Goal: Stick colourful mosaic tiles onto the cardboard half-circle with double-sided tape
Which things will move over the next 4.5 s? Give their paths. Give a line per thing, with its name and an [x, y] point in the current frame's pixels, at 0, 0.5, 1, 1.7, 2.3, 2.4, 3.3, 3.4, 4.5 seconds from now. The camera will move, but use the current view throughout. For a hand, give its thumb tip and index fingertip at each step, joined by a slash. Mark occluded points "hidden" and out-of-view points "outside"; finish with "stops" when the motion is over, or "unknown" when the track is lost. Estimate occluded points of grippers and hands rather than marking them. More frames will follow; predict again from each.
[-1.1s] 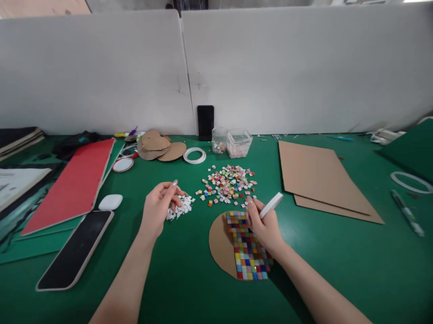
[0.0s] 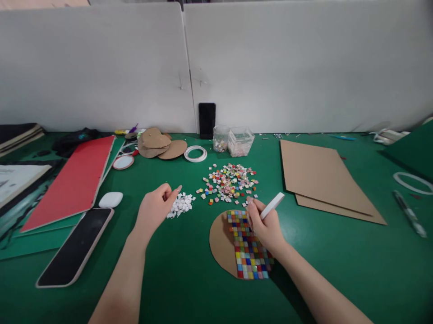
white double-sided tape roll: [272, 206] [270, 206] [270, 206] [269, 207] [269, 207] [269, 207] [270, 207] [269, 207] [249, 222]
left hand: [178, 191]/[166, 202] [181, 191]/[168, 206] [170, 185]/[173, 181] [172, 191]/[173, 180] [180, 198]/[183, 188] [183, 195]/[184, 188] [176, 186]/[183, 184] [177, 185]/[186, 184] [236, 211]/[243, 208]
right hand: [249, 202]/[253, 219] [246, 204]/[251, 219] [246, 205]/[252, 220] [246, 205]/[251, 220] [246, 206]/[251, 220] [246, 206]/[252, 220] [246, 206]/[254, 221] [245, 205]/[253, 221] [244, 234]/[257, 249]

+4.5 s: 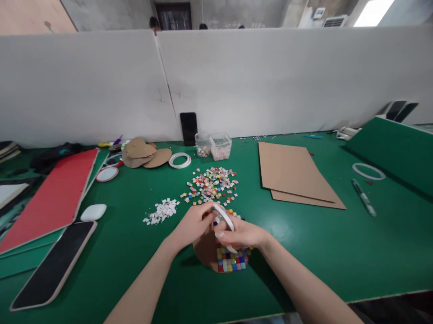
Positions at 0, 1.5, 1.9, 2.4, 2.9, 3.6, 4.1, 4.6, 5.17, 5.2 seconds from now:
white double-sided tape roll: [224, 219] [213, 209] [213, 208] [213, 207] [213, 207] [212, 207] [212, 208] [207, 208] stops
left hand: [214, 210]/[221, 207] [199, 192]/[210, 198] [202, 195]/[212, 202] [204, 199]/[212, 202] [204, 198]/[211, 202] [203, 196]/[208, 188] [204, 197]/[207, 187] [198, 191]/[194, 179] [195, 191]/[193, 183] [193, 190]/[191, 183]
right hand: [216, 229]/[230, 242] [216, 211]/[217, 226] [217, 210]/[218, 224] [217, 208]/[219, 223] [218, 207]/[220, 222] [217, 210]/[220, 226] [215, 212]/[216, 227] [209, 214]/[213, 230] stops

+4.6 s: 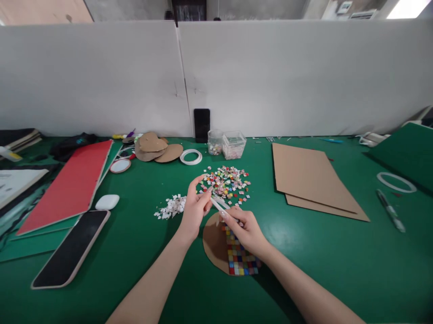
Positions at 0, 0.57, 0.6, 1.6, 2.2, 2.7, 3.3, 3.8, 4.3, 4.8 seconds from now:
white double-sided tape roll: [221, 207] [220, 206] [220, 206] [234, 211] [242, 205] stops
left hand: [211, 189]/[207, 177] [209, 188]/[206, 181] [207, 187]/[204, 180] [241, 219]/[235, 193] [234, 216]/[231, 226] [233, 221]/[231, 227] [232, 220]/[231, 225] [233, 221]/[229, 226] [235, 219]/[231, 229] [237, 222]/[232, 231]
right hand: [223, 214]/[226, 230] [223, 213]/[224, 229] [224, 213]/[224, 230] [229, 217]/[237, 227] [238, 202]/[243, 218] [235, 203]/[240, 219] [236, 202]/[243, 218] [235, 205]/[242, 219] stops

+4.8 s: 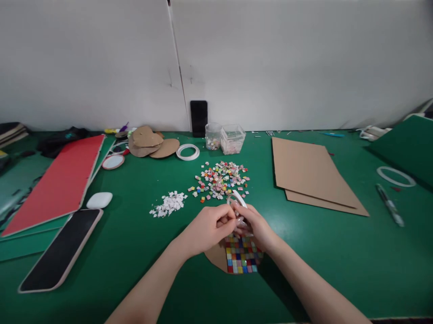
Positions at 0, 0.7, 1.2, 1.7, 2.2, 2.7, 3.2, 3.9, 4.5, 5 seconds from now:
left hand: [236, 221]/[231, 230] [233, 218]/[229, 229] [232, 228]/[229, 229] [230, 223]/[230, 227] [229, 220]/[228, 227] [224, 217]/[224, 220] [228, 221]/[228, 225] [212, 201]/[213, 204] [175, 194]/[171, 204] [174, 195]/[177, 205]

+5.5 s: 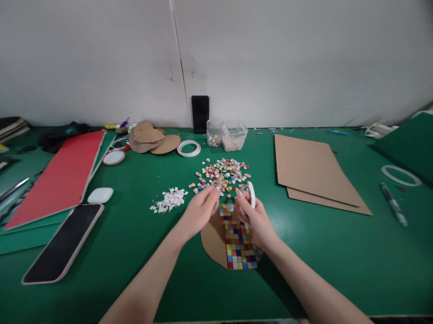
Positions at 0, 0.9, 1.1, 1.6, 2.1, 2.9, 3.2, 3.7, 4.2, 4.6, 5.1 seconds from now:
white double-sided tape roll: [249, 196] [250, 196] [258, 192] [257, 190] [258, 190] [265, 196] stops
left hand: [216, 190]/[214, 205] [221, 196]/[218, 210] [221, 205]/[214, 220] [220, 210]/[219, 220] [218, 213]/[218, 218] [211, 205]/[209, 215] [213, 208]/[211, 217] [212, 209]/[211, 219] [213, 217]/[212, 227] stops
right hand: [238, 194]/[246, 210] [241, 191]/[236, 208] [248, 188]/[241, 203] [243, 188]/[239, 202] stops

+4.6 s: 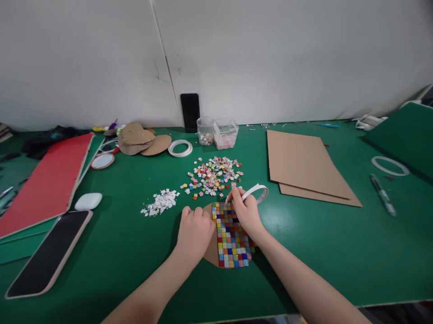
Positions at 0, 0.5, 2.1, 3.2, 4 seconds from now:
white double-sided tape roll: [255, 193] [256, 194] [268, 187] [268, 189] [272, 189]
left hand: [206, 217]/[206, 226] [206, 216]/[205, 226] [202, 189]/[202, 184] stops
right hand: [233, 186]/[229, 202] [235, 185]/[230, 202] [248, 172]/[239, 179] [243, 175]/[241, 180] [252, 174]/[243, 174]

